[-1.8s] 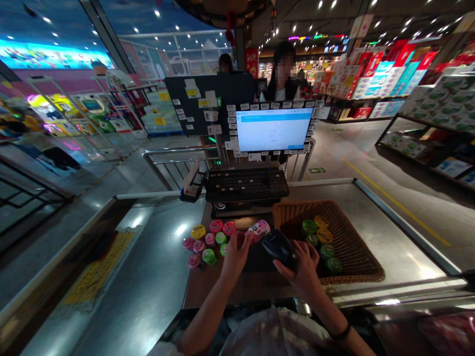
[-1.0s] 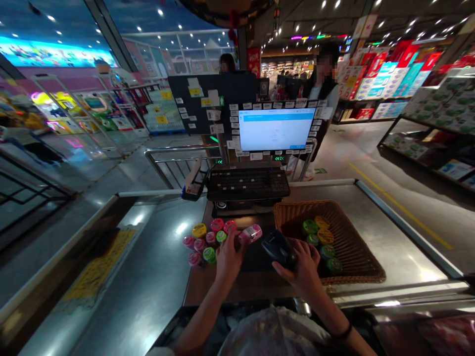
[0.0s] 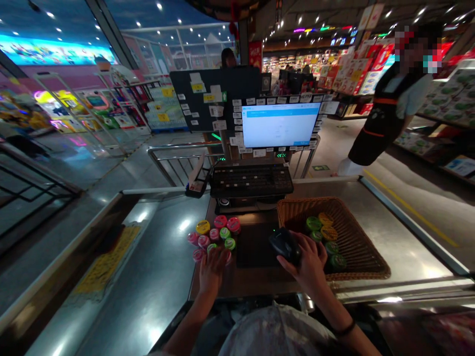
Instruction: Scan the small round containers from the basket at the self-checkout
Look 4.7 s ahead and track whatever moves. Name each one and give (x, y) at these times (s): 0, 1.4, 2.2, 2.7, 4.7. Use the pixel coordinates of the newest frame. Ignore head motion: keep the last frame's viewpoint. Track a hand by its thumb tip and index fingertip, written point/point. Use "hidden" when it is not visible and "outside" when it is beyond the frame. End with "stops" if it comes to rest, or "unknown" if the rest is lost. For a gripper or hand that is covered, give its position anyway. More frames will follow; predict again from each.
black handheld barcode scanner: (284, 244) (369, 243) (344, 239) (305, 242) (285, 244)
small green container: (315, 236) hidden (307, 222) (281, 227) (240, 243)
left hand: (221, 262)/(229, 252) (323, 235)/(322, 234) (293, 229)/(300, 219) (266, 243)/(276, 239) (236, 241)/(242, 234)
right hand: (279, 254)/(287, 237) (366, 246)/(371, 238) (340, 247)/(344, 238) (301, 255)/(304, 242) (282, 255)/(287, 244)

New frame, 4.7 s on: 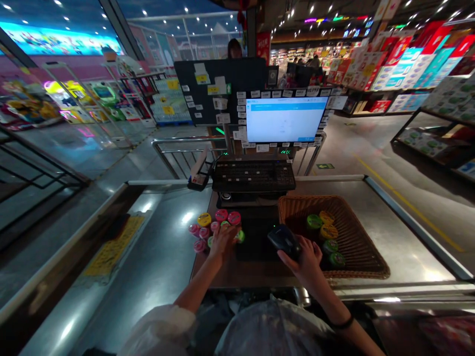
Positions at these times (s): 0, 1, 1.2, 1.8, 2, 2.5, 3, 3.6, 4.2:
black handheld barcode scanner: (284, 239) (335, 239) (349, 237) (349, 232) (350, 232) (345, 238) (301, 243) (295, 241) (294, 240)
wide green container: (314, 222) (314, 222) (314, 222) (312, 219) (311, 218) (309, 215) (273, 225) (267, 225) (267, 225)
left hand: (236, 235)/(242, 228) (300, 226)/(306, 210) (314, 230)/(319, 216) (316, 220)/(318, 216) (314, 217)/(314, 215) (300, 224)/(309, 212) (265, 239)/(273, 241) (258, 238)/(267, 240) (259, 238)/(266, 240)
right hand: (280, 249)/(286, 240) (326, 242)/(336, 241) (344, 239)/(351, 240) (343, 235)/(351, 234) (343, 235)/(351, 235) (337, 242)/(342, 239) (297, 254)/(299, 242) (291, 250)/(294, 243) (292, 249)/(297, 240)

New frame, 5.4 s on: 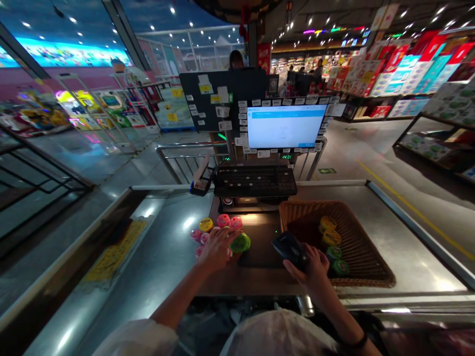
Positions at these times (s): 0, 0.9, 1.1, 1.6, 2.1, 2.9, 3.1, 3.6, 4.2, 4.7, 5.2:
black handheld barcode scanner: (290, 249) (293, 249) (303, 246) (367, 253) (376, 250) (345, 240) (326, 239) (303, 237) (290, 239) stops
wide green container: (240, 242) (216, 259) (215, 258) stops
small green container: (334, 253) (334, 253) (334, 253) (334, 253) (324, 244) (306, 228) (292, 223) (273, 221) (265, 223) (263, 225) hidden
left hand: (236, 253)/(242, 233) (210, 266)/(220, 251) (229, 259)/(234, 245) (321, 248)/(330, 241) (336, 247)/(337, 248) (299, 233)/(302, 223) (281, 231)/(287, 223) (262, 230)/(269, 223) (257, 219)/(251, 228) (254, 221)/(250, 230) unknown
right hand: (285, 260)/(291, 250) (287, 255)/(294, 249) (297, 253)/(305, 249) (361, 254)/(365, 256) (372, 250)/(375, 254) (340, 247)/(342, 245) (322, 247)/(324, 241) (300, 245)/(302, 239) (286, 249)/(290, 239) (280, 247)/(285, 245) (282, 247)/(287, 246)

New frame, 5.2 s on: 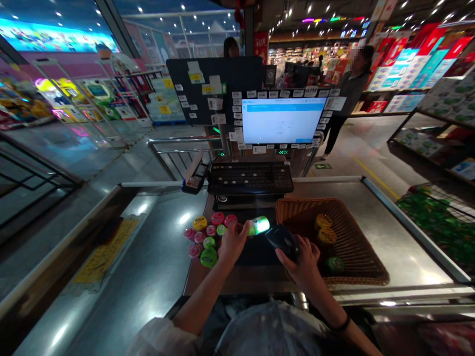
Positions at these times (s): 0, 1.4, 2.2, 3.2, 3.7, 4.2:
black handheld barcode scanner: (283, 241) (275, 246) (327, 248) (366, 239) (364, 241) (350, 242)
wide yellow container: (327, 235) (327, 235) (327, 235) hidden hidden (299, 220)
right hand: (277, 249)/(283, 247) (269, 256)/(277, 247) (318, 253)/(326, 248) (361, 240)/(364, 242) (360, 243)/(363, 244) (344, 247)/(348, 241)

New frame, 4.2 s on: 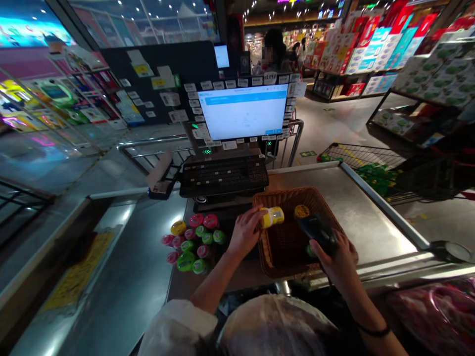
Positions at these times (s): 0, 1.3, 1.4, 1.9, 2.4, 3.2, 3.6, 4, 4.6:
black handheld barcode scanner: (318, 233) (257, 243) (257, 242) (254, 244) (258, 246) (294, 235) (339, 234) (341, 233) (299, 240)
wide yellow container: (272, 217) (226, 232) (224, 232) (182, 264) (176, 282) (185, 272) stops
small green container: (312, 251) (312, 251) (312, 251) (312, 251) (312, 251) (312, 251) (312, 251) (292, 244) (249, 227)
left hand: (259, 226)/(267, 212) (215, 243)/(222, 230) (215, 244)/(221, 230) (186, 270)/(183, 252) (177, 290)/(175, 271) (218, 261)/(218, 246) (306, 255)/(313, 248) (311, 244)/(312, 245) (244, 239)/(239, 228)
right hand: (311, 240)/(317, 232) (252, 255)/(257, 240) (251, 255)/(258, 240) (250, 256)/(257, 244) (252, 256)/(260, 244) (286, 242)/(297, 236) (331, 236)/(338, 239) (334, 235)/(341, 240) (295, 249)/(298, 239)

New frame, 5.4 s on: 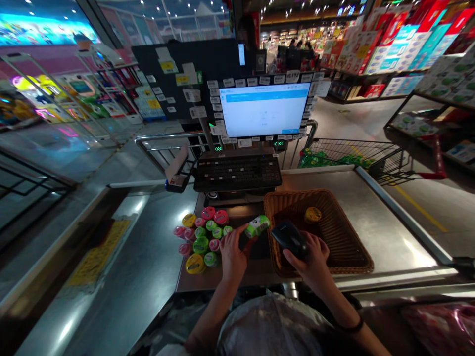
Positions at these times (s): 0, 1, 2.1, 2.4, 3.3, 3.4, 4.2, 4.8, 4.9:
black handheld barcode scanner: (290, 238) (295, 235) (340, 226) (346, 226) (277, 239) stops
small green container: (257, 226) (233, 221) (238, 216) (238, 216) hidden hidden hidden hidden hidden
wide yellow container: (313, 215) (313, 215) hidden hidden (245, 221) (244, 221) (245, 223) (245, 226) (246, 228)
left hand: (250, 238)/(247, 227) (234, 222)/(237, 213) (312, 217)/(315, 213) (308, 213)/(310, 211) (237, 233)/(245, 226) (235, 234)/(244, 227) (236, 236)/(245, 231) (236, 240)/(244, 230) (236, 243)/(242, 228)
right hand: (284, 249)/(288, 239) (290, 244)/(297, 237) (335, 227)/(341, 227) (339, 227)/(347, 224) (271, 252)/(276, 235) (269, 253)/(273, 236) stops

